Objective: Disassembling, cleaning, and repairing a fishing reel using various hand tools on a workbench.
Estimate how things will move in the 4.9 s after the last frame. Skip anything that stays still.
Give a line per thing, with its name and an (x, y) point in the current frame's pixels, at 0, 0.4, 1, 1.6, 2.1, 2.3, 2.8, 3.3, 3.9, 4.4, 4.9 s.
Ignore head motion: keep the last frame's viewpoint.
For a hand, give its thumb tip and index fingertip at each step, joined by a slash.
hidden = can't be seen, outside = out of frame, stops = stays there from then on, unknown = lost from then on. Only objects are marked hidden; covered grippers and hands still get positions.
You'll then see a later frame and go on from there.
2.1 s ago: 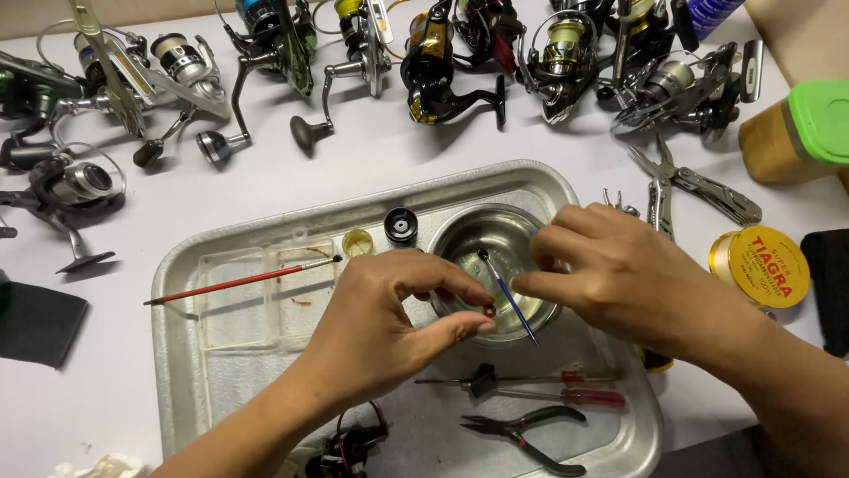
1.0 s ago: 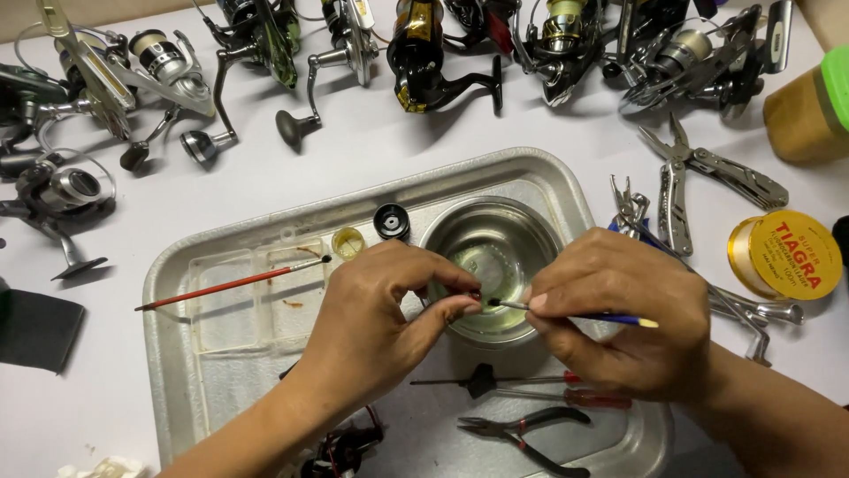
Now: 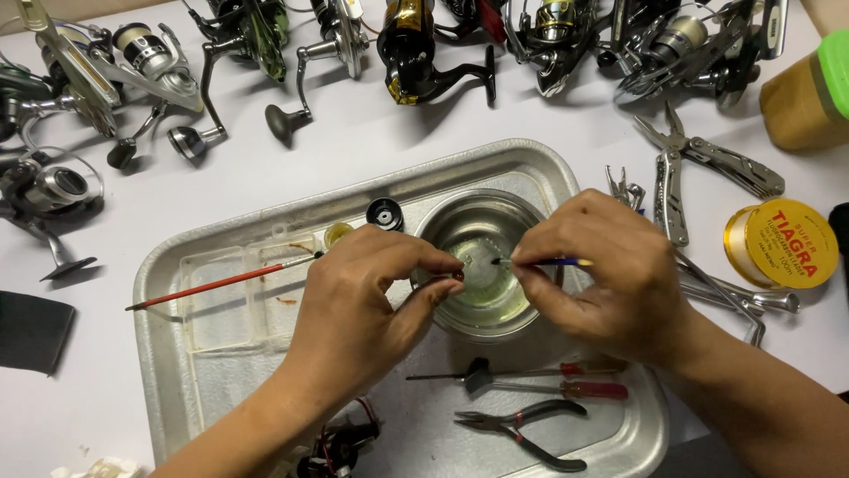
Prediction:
blue-handled paintbrush: (544, 262) (527, 263) (572, 324) (588, 301) (572, 298) (561, 307) (561, 296) (549, 289) (550, 286) (584, 287) (581, 262)
small dark red washer: (459, 276) (465, 282) (478, 292) (474, 281) (477, 286) (476, 283) (474, 284) (485, 290) (495, 302) (478, 287) (477, 286)
left hand: (463, 284)/(452, 268) (468, 293)/(467, 271) (480, 301)/(478, 284) (474, 285)/(472, 280) (470, 285)/(474, 286) (468, 284)/(473, 287) (467, 285)/(471, 290) (484, 293)/(479, 291) (493, 303)/(489, 304) (473, 291)/(470, 297) (471, 290)/(471, 298)
right hand: (514, 265)/(522, 261) (516, 273)/(513, 263) (532, 333)/(531, 314) (535, 300)/(552, 298) (524, 296)/(538, 294) (517, 300)/(528, 299) (520, 291)/(528, 290) (501, 292)/(507, 285) (502, 300)/(506, 293) (534, 294)/(548, 282) (542, 264)/(548, 260)

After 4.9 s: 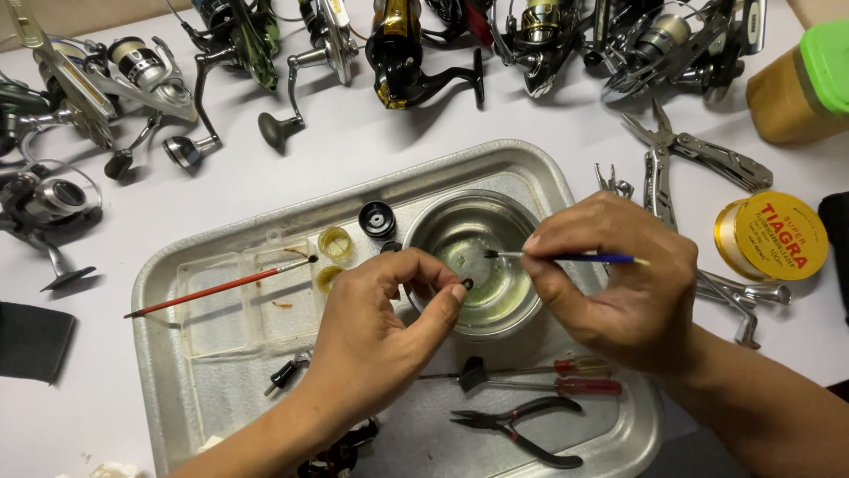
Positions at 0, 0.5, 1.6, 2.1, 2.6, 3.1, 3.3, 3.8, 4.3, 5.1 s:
blue-handled paintbrush: (566, 258) (520, 237) (456, 244) stops
small dark red washer: (467, 284) (468, 285) (529, 250) (559, 205) (557, 204) (526, 241) (529, 247) (514, 342) hidden hidden
stained crumpled tissue wad: hidden hidden outside outside outside outside outside outside (501, 316) (510, 349)
left hand: (460, 288)/(461, 297) (459, 287)/(462, 292) (460, 302)/(443, 273) (332, 401)/(331, 372) outside outside outside outside (491, 323)/(501, 297) (514, 355)/(501, 346)
right hand: (529, 261)/(534, 257) (513, 245)/(537, 195) (539, 252)/(544, 239) (566, 207)/(565, 199) (561, 205)/(560, 206) (539, 240)/(541, 232) (540, 248)/(544, 240) (528, 341)/(527, 338) (509, 332)/(519, 323) (518, 352)/(515, 337)

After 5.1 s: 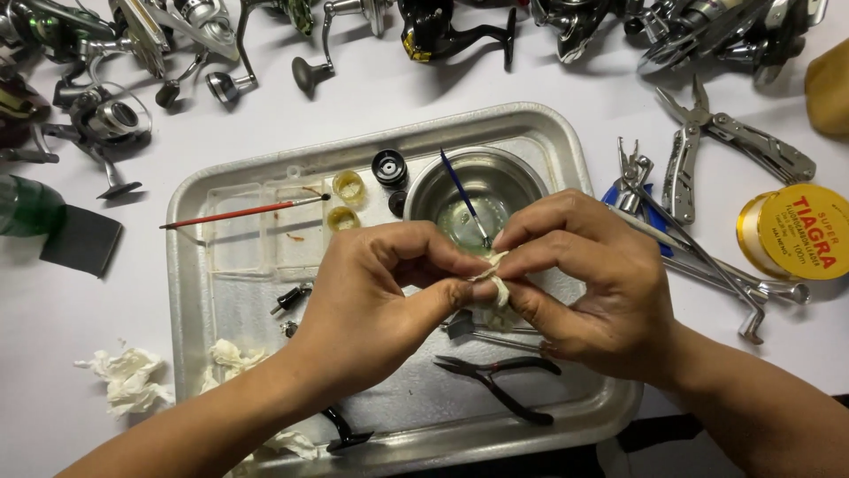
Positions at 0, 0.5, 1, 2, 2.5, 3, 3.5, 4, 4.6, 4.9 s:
stained crumpled tissue wad: (494, 285) (487, 283) (484, 271) (369, 397) (221, 399) (160, 429) (170, 450) stops
black reel body with red bail: (338, 428) (338, 428) (338, 428) (338, 428) (338, 428) (338, 428) (338, 428) (338, 428) (319, 381) (299, 394)
left hand: (494, 288)/(484, 278) (476, 292)/(488, 267) (463, 285)/(448, 253) (342, 391)/(374, 396) (199, 425)/(210, 416) (178, 439)/(168, 410) (238, 422)/(248, 406) (310, 413)/(271, 383) (308, 404)/(310, 358) (284, 414)/(298, 358)
right hand: (497, 284)/(498, 272) (492, 290)/(511, 292) (508, 287)/(483, 274) (544, 242)/(549, 246) (440, 282)/(431, 276) (373, 266)/(388, 275) (459, 229)/(453, 232) (591, 186)/(583, 182) (547, 258)/(535, 240) (595, 216)/(589, 201)

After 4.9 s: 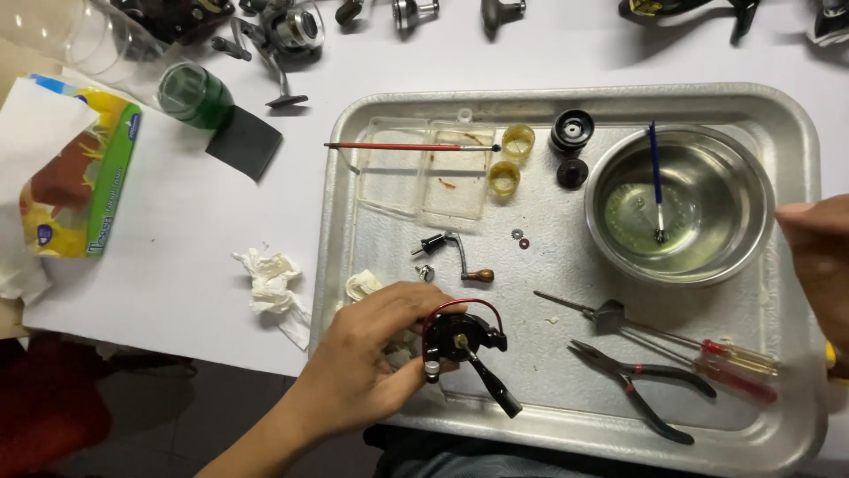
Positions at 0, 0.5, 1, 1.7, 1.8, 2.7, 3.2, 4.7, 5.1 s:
black reel body with red bail: (460, 341) (446, 305) (415, 307) (452, 322) (459, 321) (491, 322) (485, 332) (493, 357) (467, 364)
silver offset ring wrench: outside outside outside outside outside (806, 323) (656, 347) (587, 379) (563, 380)
left hand: (432, 355)/(461, 306) (444, 334)/(447, 291) (421, 341)/(432, 289) (456, 355)/(467, 299) (464, 354)/(467, 297) (508, 359)/(509, 303) (502, 363)/(501, 308) (489, 383)/(498, 339) (490, 368)/(508, 336)
right hand: (790, 236)/(784, 217) (842, 251)/(847, 243) outside outside outside outside/(817, 320) (697, 371)/(652, 349) (599, 389)/(570, 377) (568, 394)/(546, 379)

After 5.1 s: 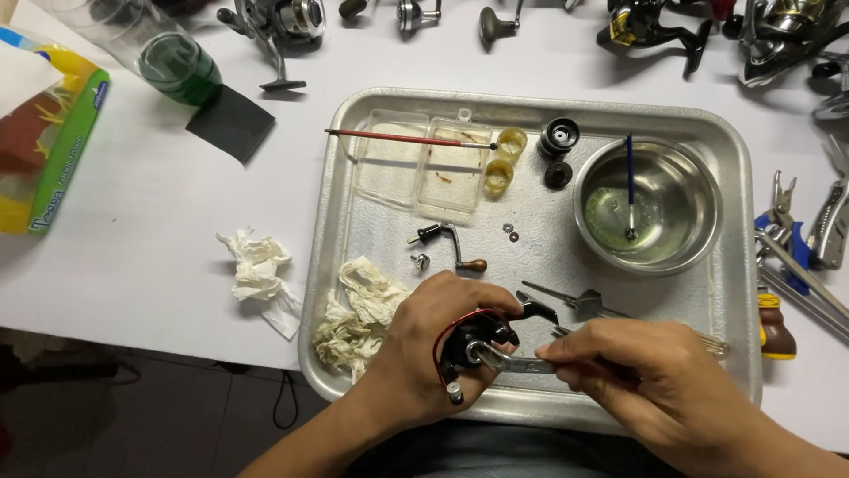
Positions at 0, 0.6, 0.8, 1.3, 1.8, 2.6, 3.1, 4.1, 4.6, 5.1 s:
black reel body with red bail: (475, 344) (472, 354) (473, 356) (475, 363) (473, 359) (448, 339) (465, 334) (482, 340) (473, 322) (484, 318)
silver offset ring wrench: (552, 365) (548, 371) (548, 374) (551, 380) (550, 374) (522, 379) (567, 374) (553, 374) (783, 299) outside
left hand: (497, 347)/(517, 315) (486, 370)/(506, 354) (486, 373)/(505, 360) (487, 378)/(510, 363) (478, 373)/(508, 352) (462, 318)/(477, 297) (499, 327)/(496, 302) (505, 332)/(505, 307) (509, 341)/(494, 287) (525, 354)/(504, 286)
right hand: (564, 372)/(543, 360) (557, 381)/(539, 364) (559, 382)/(548, 369) (561, 386)/(549, 376) (559, 381)/(544, 370) (522, 386)/(511, 374) (575, 380)/(557, 376) (557, 384)/(555, 388) (783, 321)/(768, 308) outside

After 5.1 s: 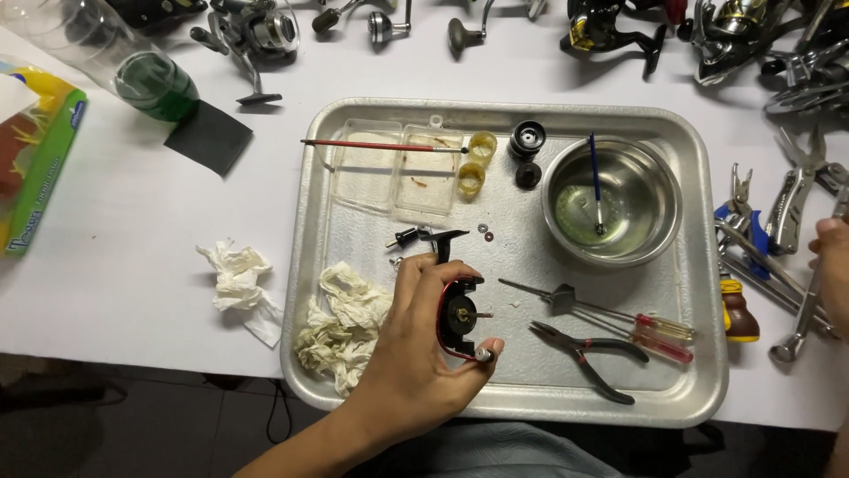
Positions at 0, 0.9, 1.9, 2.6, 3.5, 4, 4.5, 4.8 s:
black reel body with red bail: (458, 313) (469, 337) (465, 333) (455, 326) (449, 309) (462, 315) (468, 317) (473, 320)
silver offset ring wrench: (816, 279) (748, 333) (536, 365) outside (789, 238) (844, 244) stops
left hand: (498, 346)/(476, 281) (493, 354)/(505, 317) (469, 357)/(477, 285) (493, 351)/(487, 305) (424, 310)/(455, 275) (473, 330)/(482, 295) (491, 347)/(487, 299) (495, 347)/(492, 302)
right hand: (829, 217)/(828, 218) (786, 344)/(743, 321) (538, 362)/(532, 365) outside (779, 208)/(789, 194) (695, 278)/(706, 277) (499, 324)/(494, 316) (499, 325)/(494, 321)

